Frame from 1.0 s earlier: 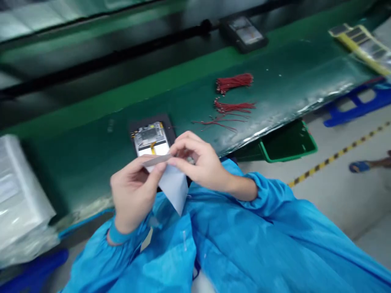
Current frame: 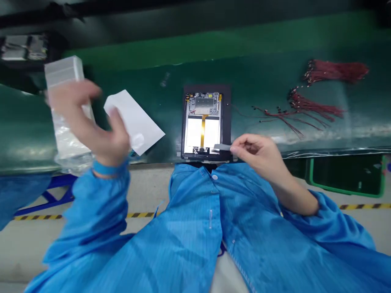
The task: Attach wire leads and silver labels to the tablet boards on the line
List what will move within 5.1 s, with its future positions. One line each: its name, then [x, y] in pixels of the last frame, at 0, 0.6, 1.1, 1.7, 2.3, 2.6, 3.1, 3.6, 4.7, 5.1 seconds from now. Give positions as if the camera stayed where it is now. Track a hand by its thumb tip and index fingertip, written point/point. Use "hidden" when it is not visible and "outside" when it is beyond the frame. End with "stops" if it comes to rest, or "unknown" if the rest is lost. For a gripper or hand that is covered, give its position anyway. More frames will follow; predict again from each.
white backing sheet: [134, 122] [144, 115] stops
silver label strip: [222, 147] [196, 151] [191, 153] [198, 152] [198, 151] [197, 152] [197, 151] [198, 150] [200, 151] [196, 149]
left hand: [146, 130]/[136, 118] [179, 158]/[186, 151] [184, 152]/[185, 149] [190, 151]/[187, 154] [190, 149]/[187, 155] [190, 149]/[187, 155] [189, 148]/[182, 152] [186, 161]/[195, 150] [192, 164]/[203, 154] [174, 156]/[182, 146]
right hand: [228, 148]/[232, 151] [200, 151]/[203, 156] [197, 154]/[200, 158] [204, 151]/[207, 154] [204, 150]/[207, 153] [204, 149]/[207, 151] [204, 148]/[210, 149] [207, 156]/[201, 150] [222, 156]/[209, 151] [227, 147]/[227, 140]

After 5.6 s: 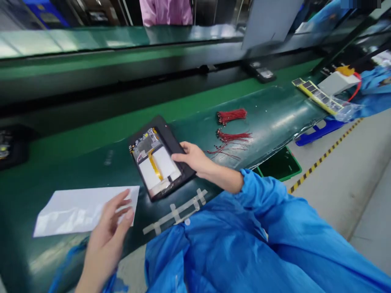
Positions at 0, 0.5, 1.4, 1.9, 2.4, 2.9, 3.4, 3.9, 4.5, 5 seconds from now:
white backing sheet: [82, 211] [96, 204] hidden hidden hidden hidden hidden hidden hidden hidden
open tablet on black tray: [156, 160] [178, 94] [190, 95] [190, 95] [190, 95] [190, 95] [190, 95] [190, 95] [190, 95] hidden
plastic bag of label sheets: [14, 290] [14, 290] hidden hidden outside outside outside outside outside outside
left hand: [132, 209]/[127, 190] [123, 215]/[115, 202] unknown
right hand: [170, 155]/[176, 149] [176, 91]/[179, 99] unknown

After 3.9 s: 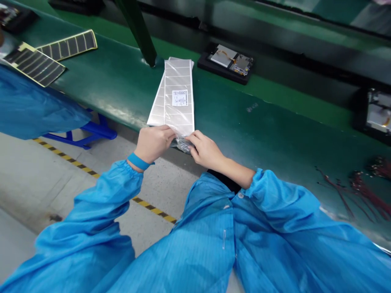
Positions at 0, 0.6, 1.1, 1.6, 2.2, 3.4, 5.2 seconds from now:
plastic bag of label sheets: [180, 100] [178, 101] [169, 104] [157, 101] [166, 116] [176, 116] [167, 88]
left hand: [174, 135]/[172, 138] [168, 133]/[166, 141] [153, 144]/[161, 145] [140, 156]/[150, 155] [161, 165]/[169, 165] [177, 154]/[179, 154] [176, 113]/[154, 93]
right hand: [191, 148]/[185, 143] [185, 107]/[179, 111] [178, 106]/[176, 108] unknown

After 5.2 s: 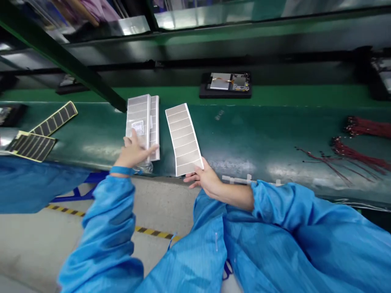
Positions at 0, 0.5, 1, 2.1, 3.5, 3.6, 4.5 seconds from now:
open tablet on black tray: [227, 83] [227, 83] [228, 85] [245, 138] [257, 136] stops
sheet of silver labels: [184, 139] [216, 139] stops
thin red wire lead: hidden hidden hidden [315, 151] [261, 160] [260, 161] hidden
left hand: [155, 145]/[132, 134] [177, 118]/[171, 99] [215, 78]/[213, 81] [249, 170]/[237, 142] [248, 166]/[248, 160] [249, 168]/[251, 162] [254, 168]/[264, 162]
right hand: [194, 168]/[191, 161] [263, 104]/[256, 102] [253, 78]/[253, 82] [336, 161]/[323, 159] [273, 161]/[271, 164] [270, 160]/[267, 163] [266, 159]/[262, 160]

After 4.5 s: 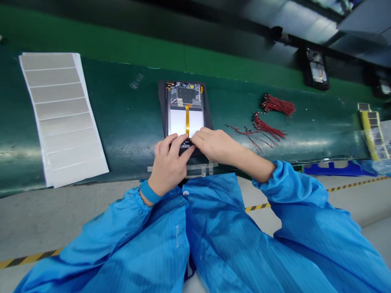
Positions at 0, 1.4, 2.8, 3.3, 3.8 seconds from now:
sheet of silver labels: [63, 119] [63, 107] [79, 137] [109, 124] [131, 115]
silver label strip: hidden hidden [113, 168] [115, 163] [117, 158]
left hand: [184, 155]/[194, 147] [117, 156]/[73, 133] [114, 174]/[110, 164] unknown
right hand: [196, 143]/[195, 144] [214, 119]/[211, 112] [133, 161]/[134, 160] unknown

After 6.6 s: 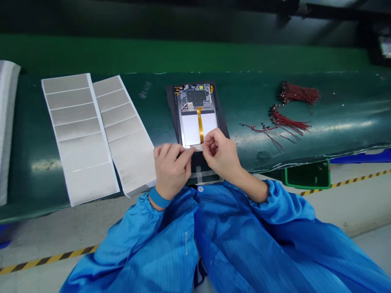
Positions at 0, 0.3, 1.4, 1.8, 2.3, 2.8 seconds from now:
left hand: [189, 153]/[194, 151] [189, 153]/[194, 151] [193, 158]/[195, 148] [192, 161]/[195, 147] [191, 165]/[194, 147] [192, 169]/[199, 151]
right hand: [206, 147]/[208, 146] [205, 147]/[204, 145] [207, 143]/[205, 135] [214, 152]/[205, 146] [213, 155]/[205, 145] [211, 162]/[202, 150]

